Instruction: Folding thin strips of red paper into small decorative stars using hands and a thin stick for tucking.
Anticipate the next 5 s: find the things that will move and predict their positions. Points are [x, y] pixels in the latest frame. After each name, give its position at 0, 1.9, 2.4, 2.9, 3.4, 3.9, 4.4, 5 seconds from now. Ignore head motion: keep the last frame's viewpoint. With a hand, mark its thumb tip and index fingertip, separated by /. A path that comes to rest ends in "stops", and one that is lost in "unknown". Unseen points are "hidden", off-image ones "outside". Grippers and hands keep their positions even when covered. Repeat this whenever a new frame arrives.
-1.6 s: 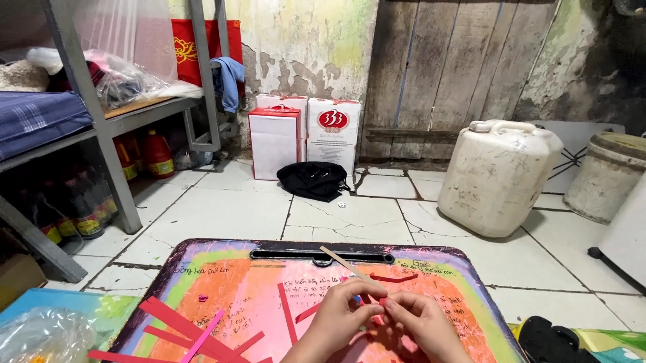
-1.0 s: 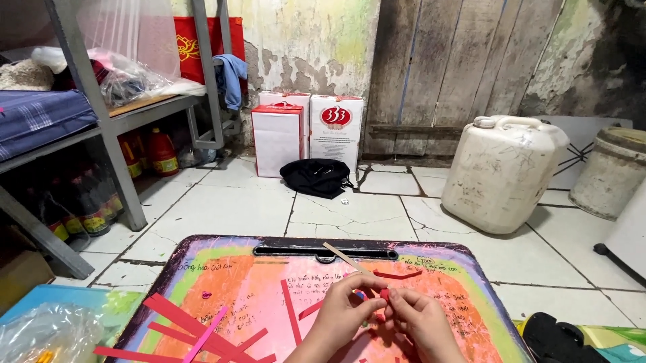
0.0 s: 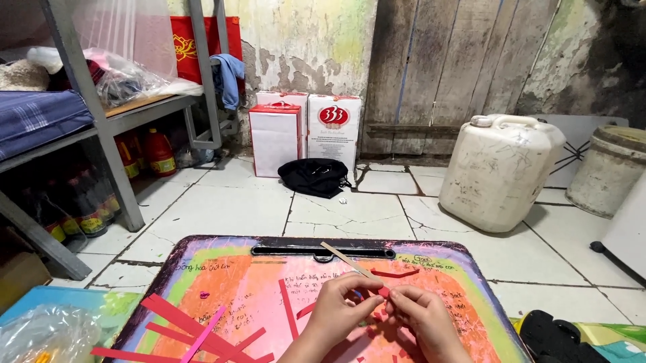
small red paper star: [384, 291] [378, 307] [380, 305] stops
left hand: [379, 301]/[382, 290] [381, 315]/[379, 308] [380, 313]/[383, 306] [379, 308]/[380, 300] [371, 304]/[375, 301] stops
right hand: [394, 294]/[384, 300] [385, 309]/[381, 313] [387, 307]/[382, 314] [389, 309]/[384, 300] [392, 312]/[381, 304] [390, 313]/[381, 307] [391, 313]/[383, 305] [396, 313]/[385, 304]

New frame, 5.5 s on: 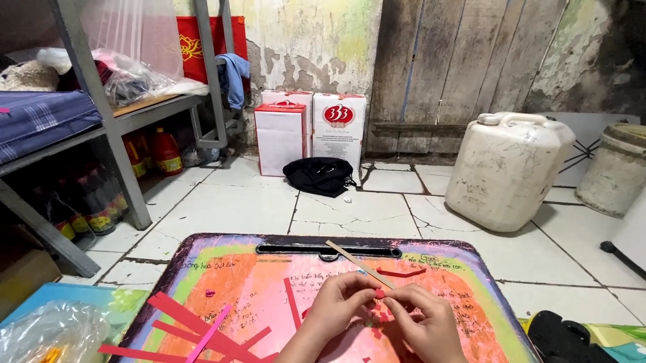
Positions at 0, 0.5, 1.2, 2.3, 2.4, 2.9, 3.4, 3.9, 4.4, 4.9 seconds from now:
left hand: [374, 295]/[378, 292] [375, 303]/[377, 300] [380, 297]/[382, 294] [375, 290]/[380, 295] [375, 290]/[379, 293] [379, 296]/[389, 291] [373, 290]/[381, 291] [379, 296]/[386, 281] [381, 300]/[388, 298] [391, 299]/[390, 305]
right hand: [388, 304]/[384, 300] [389, 310]/[384, 306] [392, 303]/[387, 295] [390, 306]/[390, 304] [388, 307]/[389, 306] [400, 307]/[393, 301] [393, 301]/[390, 295] [397, 304]/[391, 297] [404, 317]/[383, 296] [396, 302]/[391, 295]

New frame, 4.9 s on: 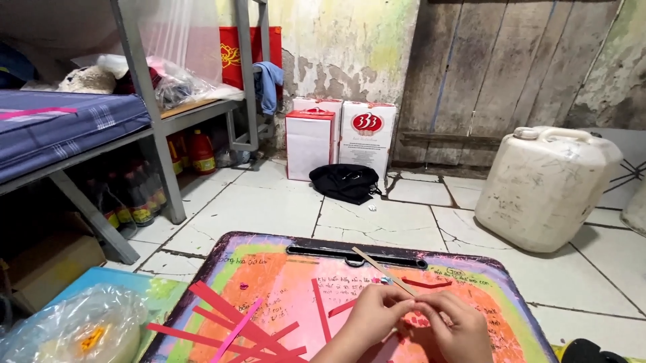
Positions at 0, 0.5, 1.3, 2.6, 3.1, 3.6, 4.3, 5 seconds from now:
long red paper strip: [321, 311] [330, 333] [376, 316] [393, 319] [394, 316] [418, 321] [411, 343] [404, 341]
left hand: [417, 306]/[416, 312] [332, 299]/[330, 284] [365, 299]/[366, 299] [401, 293]/[406, 297] [398, 291]/[404, 297] [414, 303]/[418, 308] [403, 307]/[406, 304] [420, 314]/[416, 315]
right hand: [421, 310]/[417, 302] [448, 302]/[448, 305] [435, 296]/[420, 282] unknown

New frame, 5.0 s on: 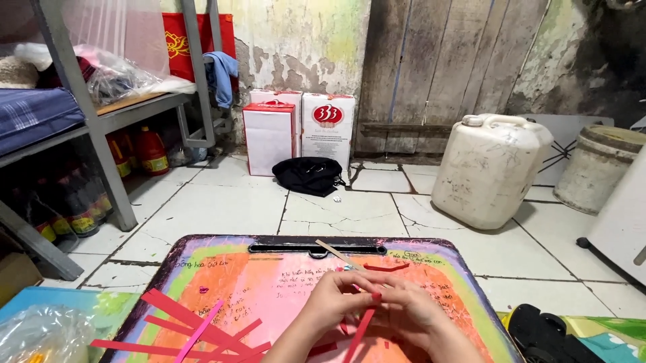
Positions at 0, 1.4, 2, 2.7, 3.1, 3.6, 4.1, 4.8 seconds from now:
long red paper strip: [362, 325] [362, 296] [361, 283] [368, 314] [364, 317] [370, 310] [362, 314] [364, 318]
left hand: [377, 297]/[373, 299] [354, 284]/[356, 284] [361, 280]/[362, 276] [362, 281]/[365, 277] [364, 286]/[369, 284] [370, 301]/[374, 281] [370, 301]/[374, 280] [369, 287]/[371, 286]
right hand: [372, 292]/[356, 281] [360, 303]/[355, 288] [372, 286]/[367, 285] [369, 291]/[369, 266] [376, 286]/[370, 290] [395, 270]/[390, 270] [387, 276]/[383, 279] [380, 284]/[376, 287]

